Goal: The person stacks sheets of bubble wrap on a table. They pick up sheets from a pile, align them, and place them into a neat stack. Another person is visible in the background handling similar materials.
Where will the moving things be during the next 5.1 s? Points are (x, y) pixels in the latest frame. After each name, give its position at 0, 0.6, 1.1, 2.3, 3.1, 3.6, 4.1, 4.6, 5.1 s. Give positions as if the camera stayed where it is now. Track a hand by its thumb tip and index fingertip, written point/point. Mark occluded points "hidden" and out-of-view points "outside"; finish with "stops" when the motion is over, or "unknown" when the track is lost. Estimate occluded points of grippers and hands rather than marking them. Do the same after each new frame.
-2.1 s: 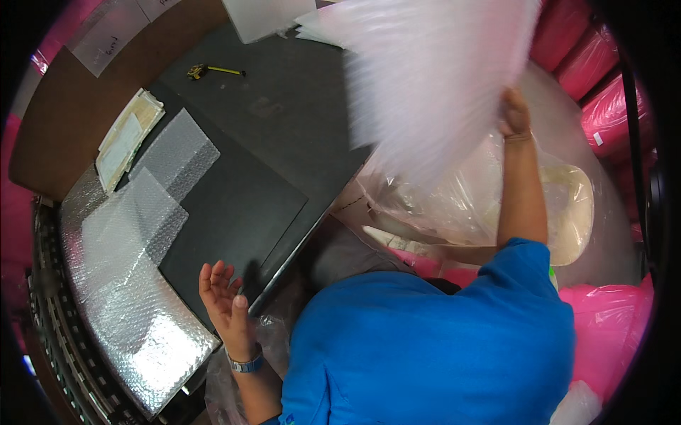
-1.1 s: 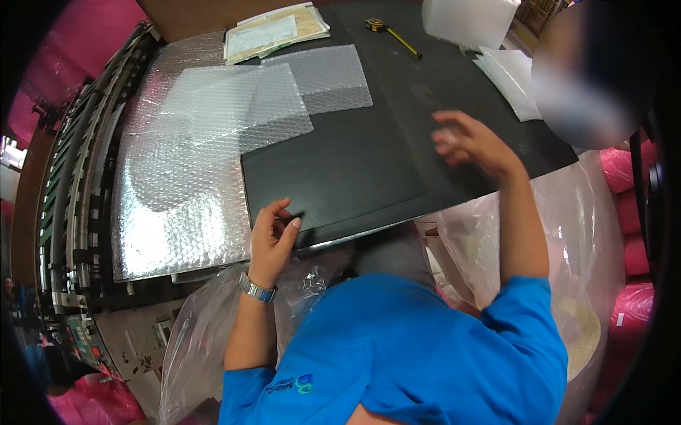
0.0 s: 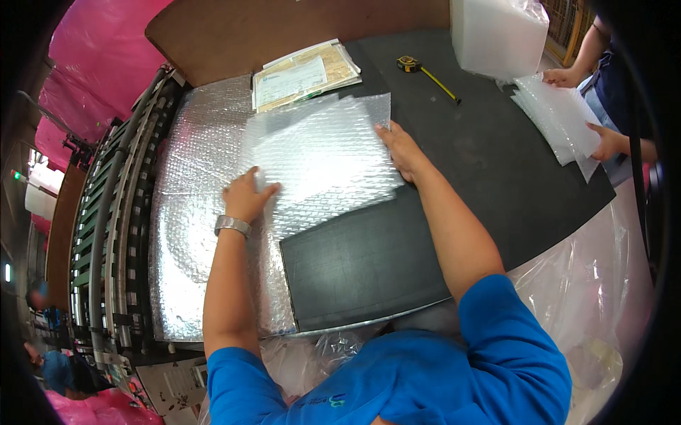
stack of bubble wrap sheets: (325, 161) (329, 162) (335, 152) (331, 154) (328, 154) (326, 156) (328, 150) stops
left hand: (277, 188)/(255, 169) (279, 164)/(246, 147) (304, 172)/(302, 170) (321, 191)/(317, 185) (343, 214)/(339, 181) (345, 214)/(344, 181) (332, 193)/(333, 181) stops
right hand: (374, 135)/(377, 123) (376, 142)/(381, 126) (386, 133)/(380, 122) (381, 136)/(385, 122) (370, 139)/(384, 122) (362, 156)/(383, 116) (370, 141)/(384, 122) stops

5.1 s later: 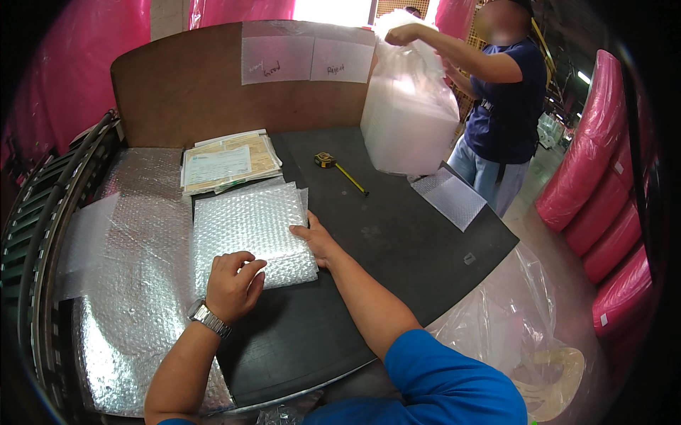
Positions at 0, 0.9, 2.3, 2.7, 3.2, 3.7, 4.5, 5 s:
stack of bubble wrap sheets: (252, 236) (256, 248) (302, 295) (297, 326) (298, 298) (165, 291) (68, 324) (60, 330)
left hand: (259, 275)/(262, 264) (262, 286)/(249, 256) (263, 357)/(235, 333) (290, 378)/(192, 321) (278, 359)/(237, 328) (188, 360)/(148, 350) (116, 399)/(89, 412) (113, 401)/(82, 410)
right hand: (291, 228)/(300, 211) (298, 240)/(305, 215) (365, 320)/(357, 275) (385, 325)/(367, 273) (357, 302)/(343, 245) (327, 287)/(325, 258) (326, 316)/(318, 296) (326, 316)/(318, 297)

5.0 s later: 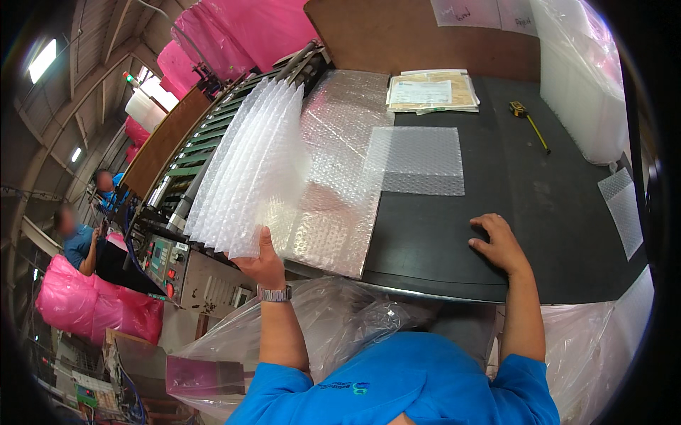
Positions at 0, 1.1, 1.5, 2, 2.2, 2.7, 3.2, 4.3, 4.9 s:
stack of bubble wrap sheets: (250, 170) (301, 138) (331, 155) (348, 173) (388, 199) (444, 216) (545, 197) (539, 189) (548, 172)
left hand: (264, 228)/(229, 228) (274, 187)/(298, 173) (295, 204)/(328, 190) (312, 218)/(347, 205) (328, 227)/(359, 215) (336, 263)/(356, 252) (322, 349)/(324, 349) (395, 333)/(404, 321) (387, 331)/(395, 322)
right hand: (474, 244)/(475, 224) (473, 243)/(474, 224) (467, 237)/(470, 211) (422, 234)/(424, 189) (429, 226)/(427, 188) (477, 238)/(473, 221) (579, 246)/(575, 229) (571, 217)/(573, 210) (581, 197)/(581, 195)

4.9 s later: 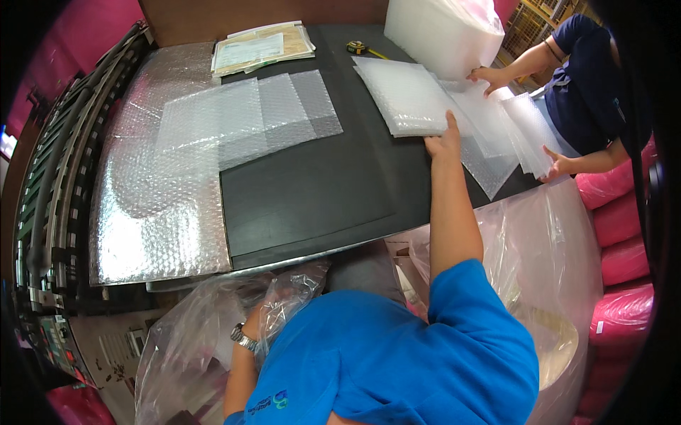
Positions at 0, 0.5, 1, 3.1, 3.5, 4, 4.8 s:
stack of bubble wrap sheets: (404, 98) (386, 81) stops
overlapping bubble wrap sheets: (250, 122) (250, 122) (241, 123) stops
left hand: (288, 308)/(290, 295) (287, 315)/(291, 295) (210, 259)/(204, 245) (202, 240)/(201, 236) stops
right hand: (444, 115)/(442, 115) (332, 111)/(348, 99) (306, 117)/(314, 104) (307, 119)/(309, 100) stops

